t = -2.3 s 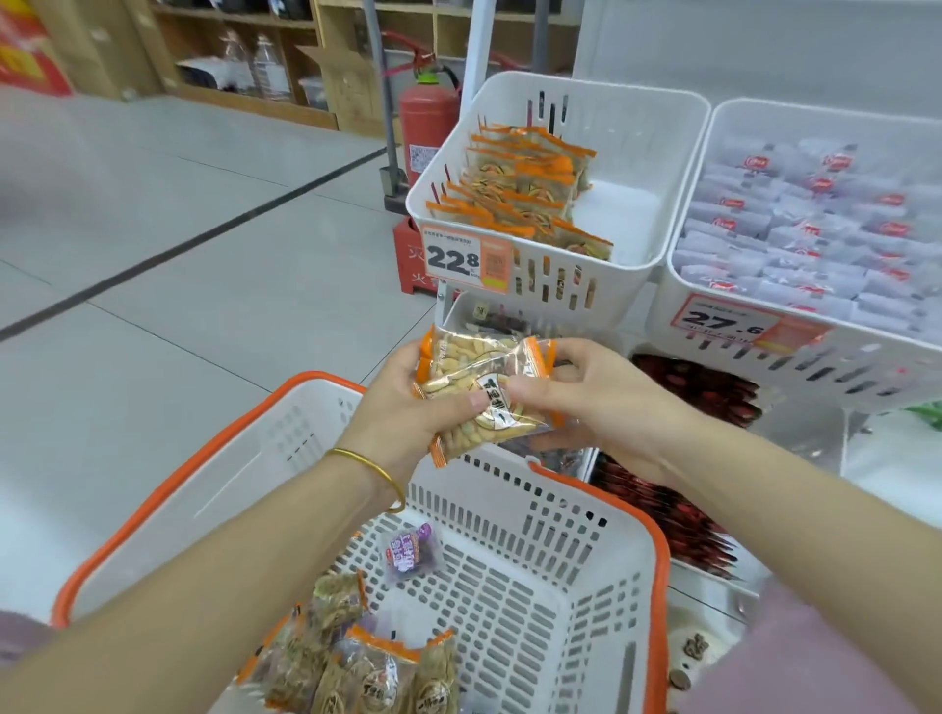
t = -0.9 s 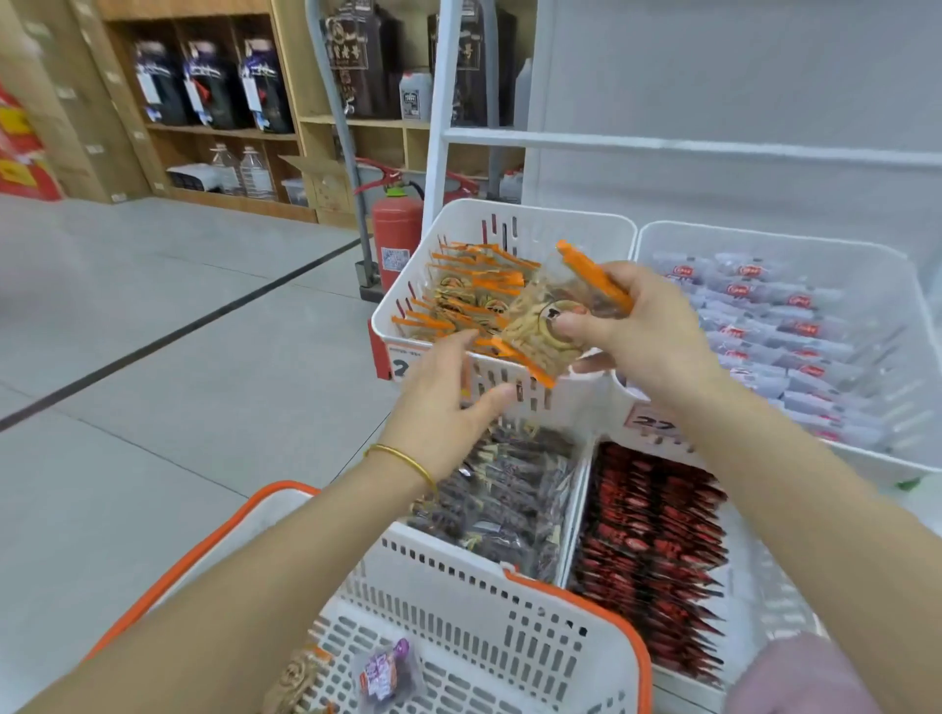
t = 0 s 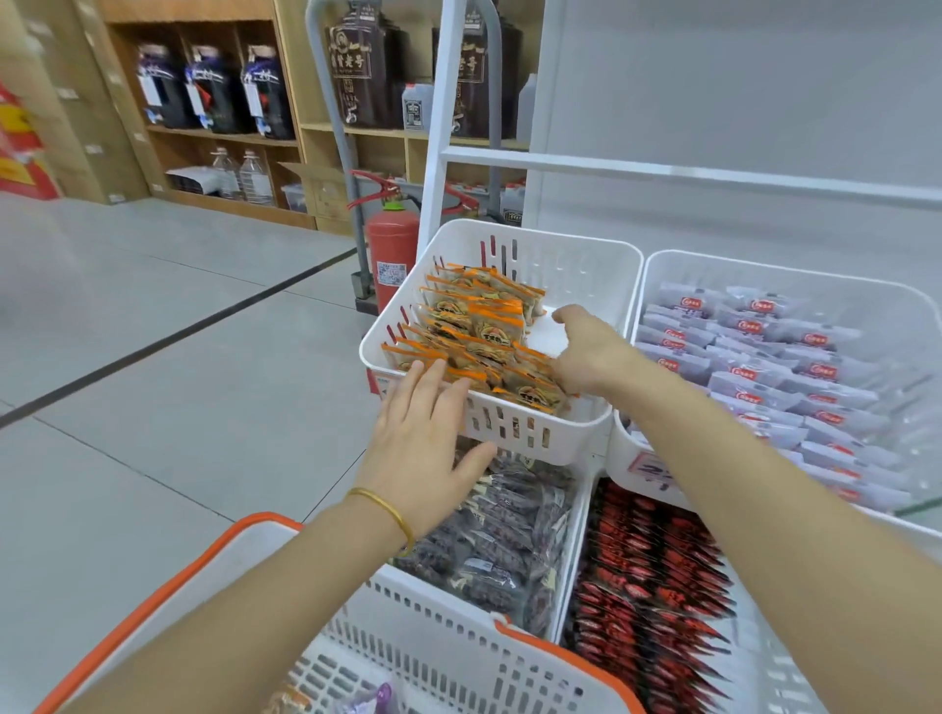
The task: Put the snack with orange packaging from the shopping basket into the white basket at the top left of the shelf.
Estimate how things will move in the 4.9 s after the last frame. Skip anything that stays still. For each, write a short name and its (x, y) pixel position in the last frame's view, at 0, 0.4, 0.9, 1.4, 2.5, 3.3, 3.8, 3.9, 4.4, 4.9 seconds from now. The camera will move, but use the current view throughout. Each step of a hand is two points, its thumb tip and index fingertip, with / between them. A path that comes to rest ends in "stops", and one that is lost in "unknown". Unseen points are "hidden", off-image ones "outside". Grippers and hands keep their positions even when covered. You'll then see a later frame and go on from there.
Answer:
orange-edged snack packet: hidden outside outside outside (473, 709) (558, 473) (554, 323) (544, 329) (540, 331) hidden
left hand: (498, 433)/(469, 365) outside/(294, 668) outside outside (415, 598)/(423, 615) (558, 477)/(481, 363) (538, 380)/(507, 336) (534, 381)/(508, 334) (533, 381)/(507, 334) (491, 397)/(469, 361)
right hand: (562, 357)/(553, 317) (375, 634)/(335, 594) outside outside (490, 593)/(498, 579) (559, 456)/(561, 441) (586, 318)/(571, 307) (569, 328)/(563, 318) (566, 287)/(540, 323) (577, 270)/(545, 291)

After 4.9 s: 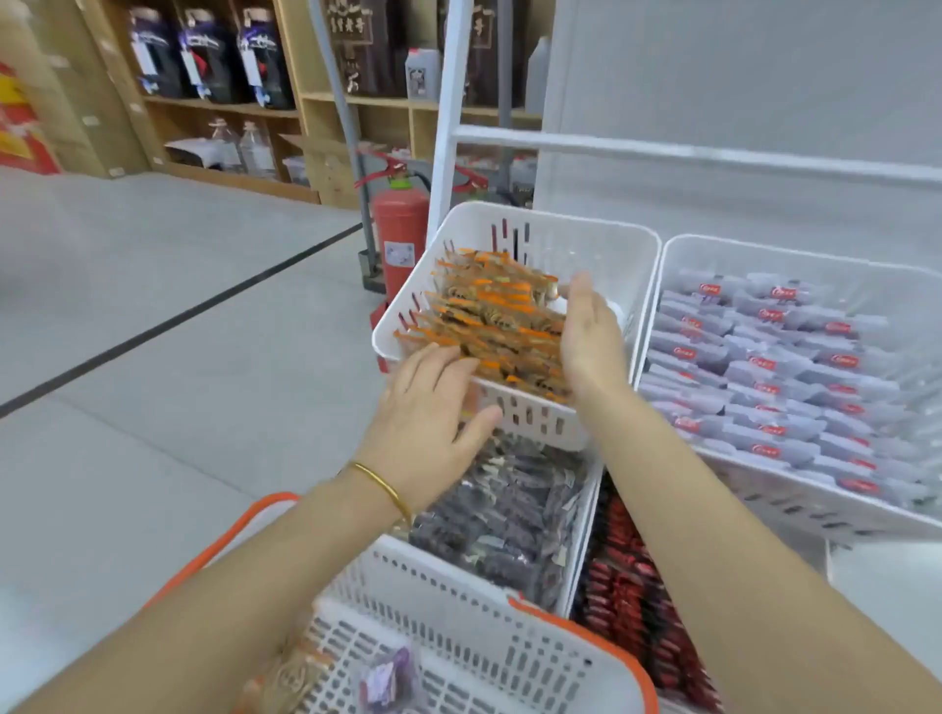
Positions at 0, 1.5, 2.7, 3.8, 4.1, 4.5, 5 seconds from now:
orange-edged snack packet: hidden outside (502, 617) (574, 298) (561, 290) (547, 305) hidden
left hand: (502, 405)/(479, 363) outside (445, 645)/(419, 577) (550, 364)/(491, 283) (549, 358)/(523, 307) (546, 357)/(519, 312) outside/(314, 629)
right hand: (589, 270)/(555, 290) outside (499, 593)/(498, 570) (587, 294)/(583, 279) (587, 276)/(572, 273) (571, 305)/(565, 286) (356, 611)/(355, 566)

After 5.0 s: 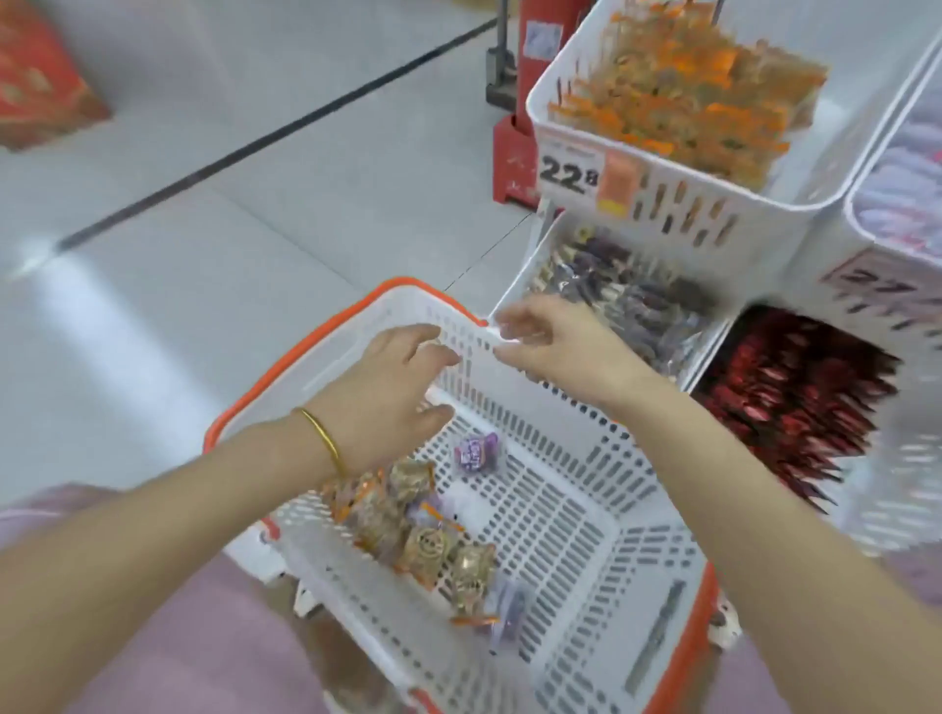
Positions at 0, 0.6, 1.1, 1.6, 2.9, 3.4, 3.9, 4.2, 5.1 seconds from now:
orange-edged snack packet: (427, 551) (419, 559) (443, 497) (601, 379) (600, 287) outside (759, 65) (790, 43) (790, 43)
left hand: (461, 407)/(452, 362) (355, 531)/(370, 479) (413, 505)/(406, 444) (512, 344)/(505, 330) (606, 327)/(583, 205) (742, 120)/(734, 21) (741, 121)/(731, 80) (697, 127)/(700, 101) (309, 462)/(319, 431)
right hand: (493, 349)/(491, 318) (430, 541)/(453, 537) (471, 490)/(482, 494) (629, 335)/(614, 307) (624, 277)/(627, 194) outside (792, 59)/(772, 60) (851, 3)/outside (345, 538)/(379, 444)

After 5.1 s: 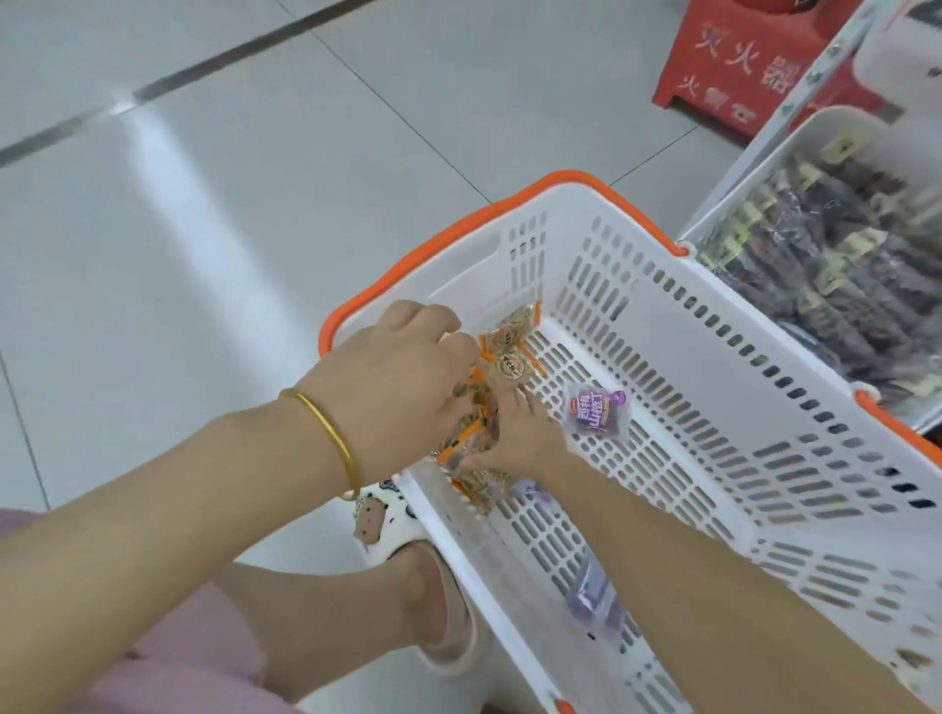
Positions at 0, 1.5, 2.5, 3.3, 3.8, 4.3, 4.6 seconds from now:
orange-edged snack packets: (471, 427) outside outside outside outside outside outside
left hand: (475, 379)/(482, 341) outside outside outside outside outside outside
right hand: (451, 463)/(498, 367) outside outside outside outside outside unknown

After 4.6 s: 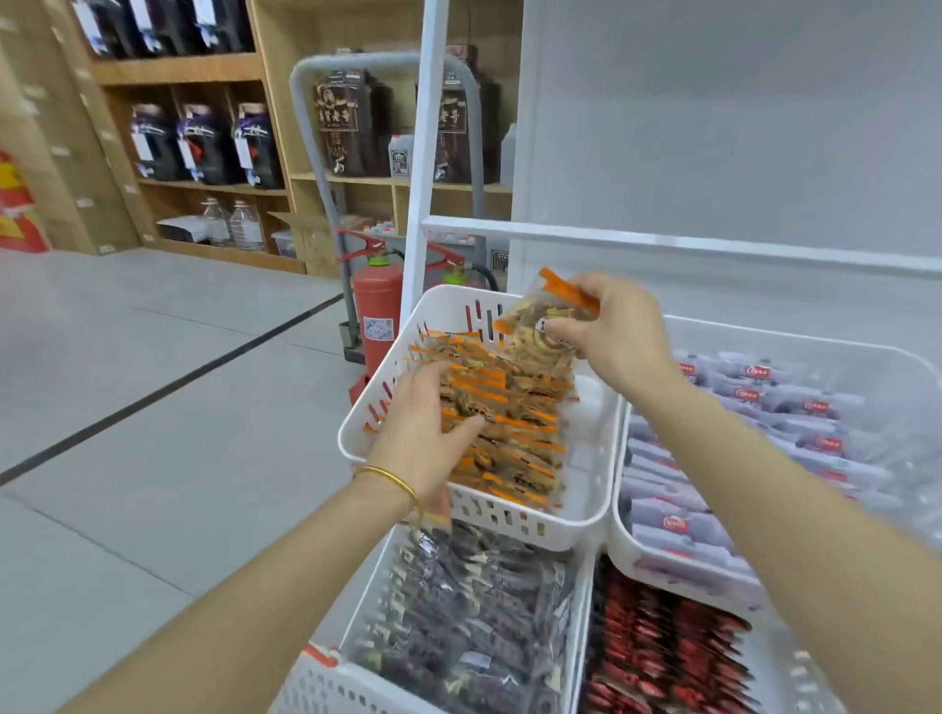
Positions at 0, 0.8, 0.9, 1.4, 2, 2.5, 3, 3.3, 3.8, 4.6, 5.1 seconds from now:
orange-edged snack packets: (542, 327) (490, 281) (472, 272) (462, 318) stops
orange-edged snack packet: hidden hidden hidden hidden hidden hidden outside outside outside outside (421, 705)
orange-edged snack packet: hidden hidden hidden hidden hidden hidden outside outside (332, 693) outside (341, 672)
left hand: (481, 409)/(451, 353) (464, 365)/(452, 330) (461, 363)/(449, 330) (456, 368)/(443, 330) (450, 384)/(440, 345) outside outside outside (330, 697)/(308, 654) (401, 677)/(440, 684) (327, 633)/(382, 634)
right hand: (540, 325)/(547, 307) (509, 264)/(502, 255) (490, 260)/(482, 247) (483, 300)/(477, 288) (492, 319)/(489, 286) outside outside outside outside outside (490, 709)/(423, 681)

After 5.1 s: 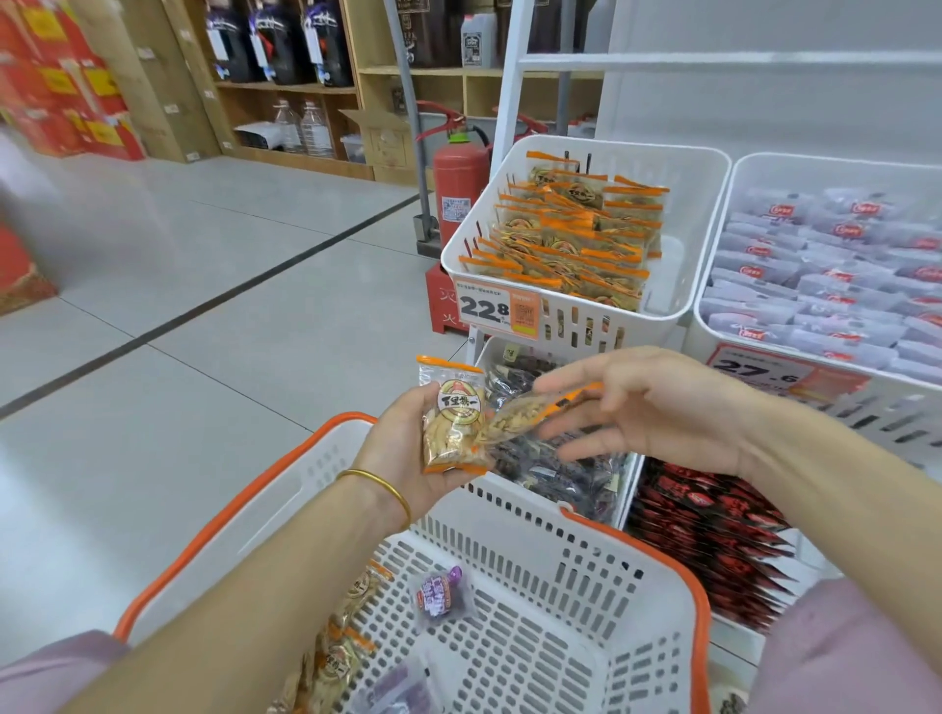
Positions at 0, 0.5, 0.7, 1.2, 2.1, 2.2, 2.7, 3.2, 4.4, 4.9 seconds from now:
orange-edged snack packet: (527, 414) (536, 420) (527, 427) (582, 414) (674, 252) (659, 253) (646, 277) (667, 265) (658, 294) hidden
orange-edged snack packet: (453, 415) (479, 410) hidden hidden hidden hidden hidden hidden hidden hidden
left hand: (444, 384)/(484, 396) (478, 373)/(521, 388) (558, 453)/(548, 416) (600, 432)/(568, 387) (638, 292)/(641, 287) (639, 285)/(639, 286) (628, 296)/(641, 268) (630, 296)/(644, 283) (619, 291)/(620, 271) (610, 290)/(606, 272)
right hand: (583, 418)/(528, 400) (548, 381)/(549, 382) (531, 393)/(545, 384) (594, 381)/(588, 347) (702, 215)/(714, 198) (702, 214)/(702, 188) (676, 248)/(675, 228) (642, 236)/(671, 238) (652, 288)/(637, 268) (664, 262)/(641, 253)

